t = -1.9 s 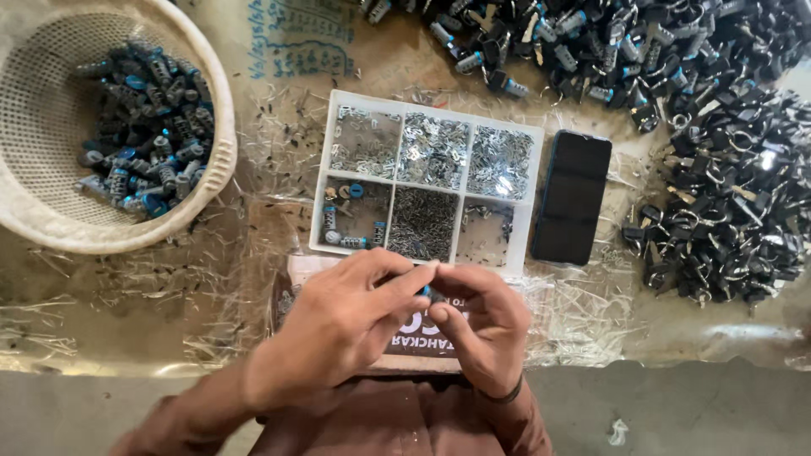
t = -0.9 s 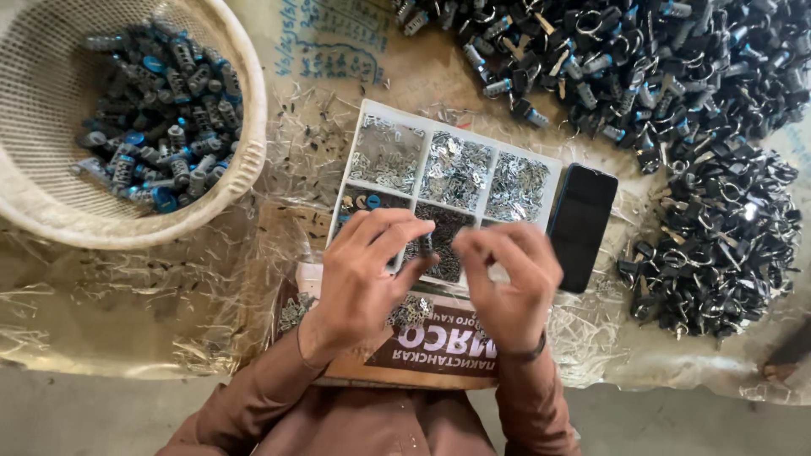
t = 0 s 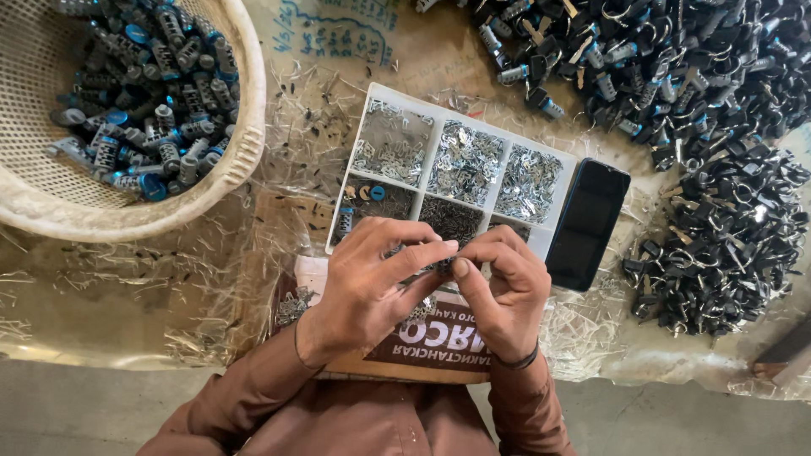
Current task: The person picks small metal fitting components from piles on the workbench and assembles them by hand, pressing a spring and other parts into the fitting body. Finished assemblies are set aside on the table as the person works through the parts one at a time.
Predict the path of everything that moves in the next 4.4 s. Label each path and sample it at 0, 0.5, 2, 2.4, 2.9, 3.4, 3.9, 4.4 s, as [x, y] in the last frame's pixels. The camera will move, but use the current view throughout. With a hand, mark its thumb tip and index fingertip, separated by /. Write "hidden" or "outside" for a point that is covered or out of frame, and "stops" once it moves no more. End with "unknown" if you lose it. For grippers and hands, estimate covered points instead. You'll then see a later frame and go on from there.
grey lock cylinder with blue cap: [444, 265] [452, 262] [440, 247] [439, 252] [443, 262] [446, 267] [438, 268] [442, 272]
left hand: [441, 277]/[451, 244] [436, 272]/[452, 244] [433, 265]/[441, 228] [436, 261]/[440, 227] [431, 271]/[446, 235] [435, 281]/[446, 245] stops
right hand: [459, 261]/[463, 259] [466, 264]/[464, 256] [465, 264]/[470, 257] [452, 264]/[464, 244] [457, 271]/[476, 240] [466, 276]/[491, 248] [457, 280]/[483, 248] [458, 278]/[487, 246]

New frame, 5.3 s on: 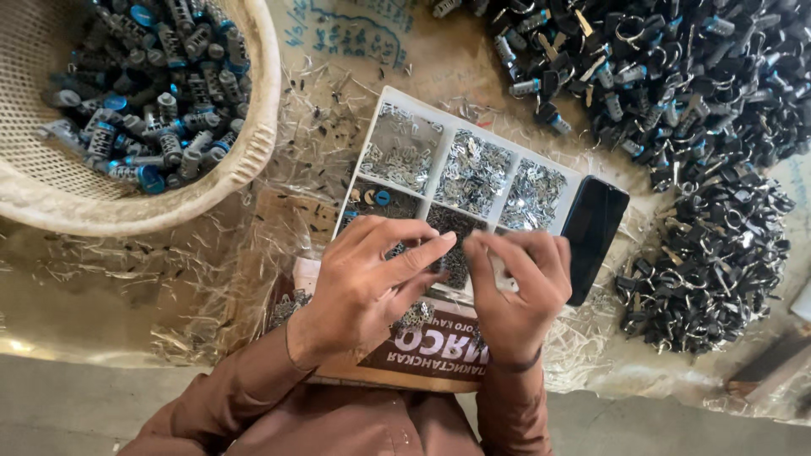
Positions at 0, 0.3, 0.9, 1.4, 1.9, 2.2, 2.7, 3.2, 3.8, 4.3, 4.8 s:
grey lock cylinder with blue cap: [437, 261] [436, 260] [434, 264] [432, 267] [433, 268] [437, 283] [444, 308] [436, 330] [443, 318] [465, 454] [446, 432]
black-headed keys on a ring: hidden hidden hidden hidden hidden hidden hidden hidden [671, 366] [557, 374] [544, 361]
left hand: [432, 278]/[449, 237] [432, 273]/[436, 237] [421, 274]/[432, 243] [428, 274]/[430, 241] [428, 275]/[435, 241] [424, 281]/[436, 247] [444, 334]/[446, 297] [440, 350]/[435, 315] [446, 335]/[443, 304] outside/[468, 446] [447, 449]/[451, 427]
right hand: [465, 247]/[475, 238] [457, 260]/[468, 248] [441, 264]/[453, 257] [454, 264]/[459, 262] [444, 269]/[453, 262] [441, 270]/[453, 263] [439, 326]/[451, 304] [701, 312]/[735, 307] [682, 373]/[707, 365] [569, 364]/[575, 362] [453, 421]/[496, 405]

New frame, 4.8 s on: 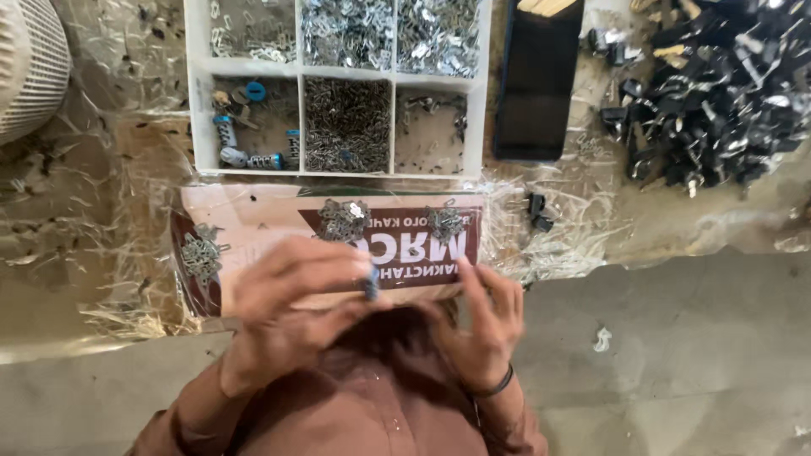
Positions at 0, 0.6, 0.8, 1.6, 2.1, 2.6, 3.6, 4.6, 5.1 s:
grey lock cylinder with blue cap: [370, 284] [400, 326] [390, 330] [394, 308] [362, 292] [381, 316] [356, 294] [296, 277] [315, 289]
left hand: [383, 307]/[368, 272] [393, 342]/[395, 299] [388, 349]/[390, 302] [381, 318]/[385, 285] [359, 310]/[358, 276] [378, 335]/[381, 289] [339, 306]/[334, 268] [301, 299]/[285, 254] [316, 309]/[305, 268]
right hand: [424, 296]/[467, 262] [429, 346]/[429, 339] [410, 336]/[419, 328] [414, 300]/[419, 296] [392, 304]/[416, 258] [398, 339]/[401, 334] [374, 297]/[379, 285] [366, 293]/[349, 279] [374, 310]/[360, 295]

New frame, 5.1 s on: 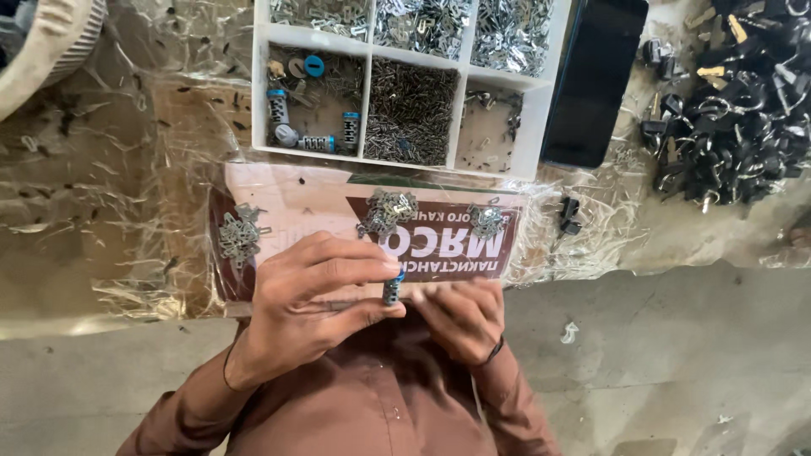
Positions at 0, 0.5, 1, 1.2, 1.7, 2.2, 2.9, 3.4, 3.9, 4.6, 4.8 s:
grey lock cylinder with blue cap: [393, 288] [420, 303] [414, 305] [412, 303] [175, 291] [347, 335] [365, 324] [374, 316] [139, 292] [300, 305] [324, 311]
left hand: [389, 306]/[388, 266] [409, 317]/[415, 282] [402, 320]/[409, 285] [399, 315]/[405, 284] [211, 312]/[151, 279] [349, 352]/[345, 305] [367, 335]/[357, 302] [359, 330]/[352, 299] [179, 309]/[109, 275] [311, 325]/[285, 285] [327, 329]/[308, 289]
right hand: [419, 305]/[415, 291] [441, 315]/[458, 317] [434, 303]/[434, 301] [435, 300]/[442, 282] [276, 299]/[274, 233] [367, 351]/[372, 343] [385, 335]/[403, 333] [388, 329]/[395, 300] [250, 276]/[246, 213] [352, 299]/[364, 296] [353, 305]/[362, 308]

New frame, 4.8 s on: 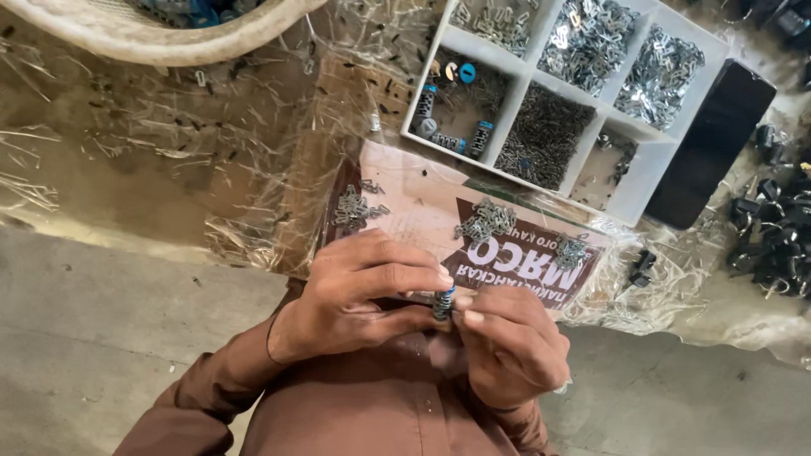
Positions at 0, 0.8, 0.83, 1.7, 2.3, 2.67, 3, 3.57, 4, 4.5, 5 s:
grey lock cylinder with blue cap: [442, 304] [457, 309] [455, 308] [475, 312] [476, 302] [485, 305] [494, 307] [522, 310] [507, 308] [553, 352] hidden
black-headed keys on a ring: [641, 269] [641, 269] [641, 269] [641, 269] [641, 269] [641, 269] [641, 269] [538, 315] [510, 305] [566, 311] hidden
left hand: [437, 321]/[437, 280] [448, 318]/[457, 287] [447, 316]/[455, 284] [466, 323]/[477, 290] [469, 317]/[478, 282] [470, 316]/[497, 294] [479, 309]/[498, 292] [512, 310]/[526, 295] [514, 324]/[519, 305] [460, 329]/[432, 285] [457, 270]/[445, 252]
right hand: [457, 305]/[474, 311] [460, 322]/[467, 300] [459, 312]/[470, 291] [511, 302]/[514, 294] [483, 310]/[495, 300] [490, 317]/[505, 298] [657, 279]/[687, 274] [570, 329]/[585, 318] [523, 314]/[534, 301] [581, 339]/[578, 329] [772, 230]/[801, 229]

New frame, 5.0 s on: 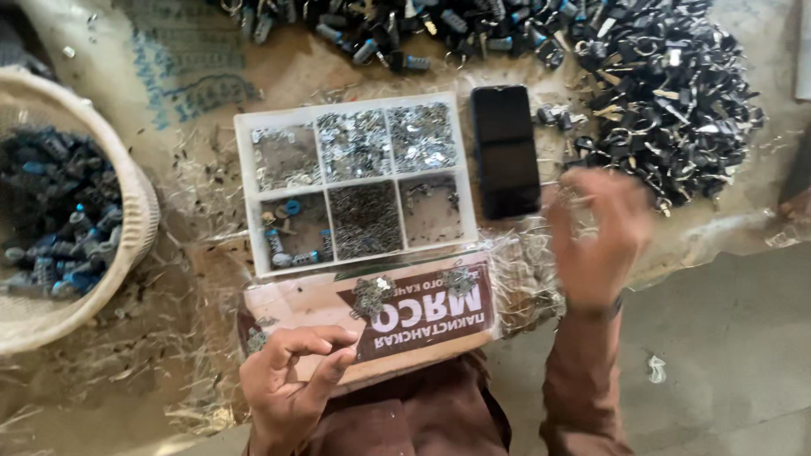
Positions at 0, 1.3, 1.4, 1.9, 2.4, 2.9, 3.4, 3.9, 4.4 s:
black-headed keys on a ring: hidden [557, 263] [569, 242] [560, 230] stops
grey lock cylinder with blue cap: [326, 243] [326, 243] [326, 243] [324, 234] [337, 226] [354, 216] [350, 204] [354, 209] [357, 210]
left hand: [346, 353]/[324, 345] [276, 296]/[282, 284] [289, 262]/[285, 246] [324, 247]/[313, 216] [422, 357]/[433, 304] [359, 234]/[334, 192] [347, 219]/[324, 177] [351, 223]/[333, 181] [348, 221]/[331, 179]
right hand: [550, 194]/[569, 181] [564, 271]/[566, 265] [569, 253]/[571, 239] [568, 247]/[577, 231] [445, 310]/[436, 282] [366, 202]/[371, 188] [364, 196]/[362, 192] [358, 190]/[365, 188] [365, 205]/[367, 197]

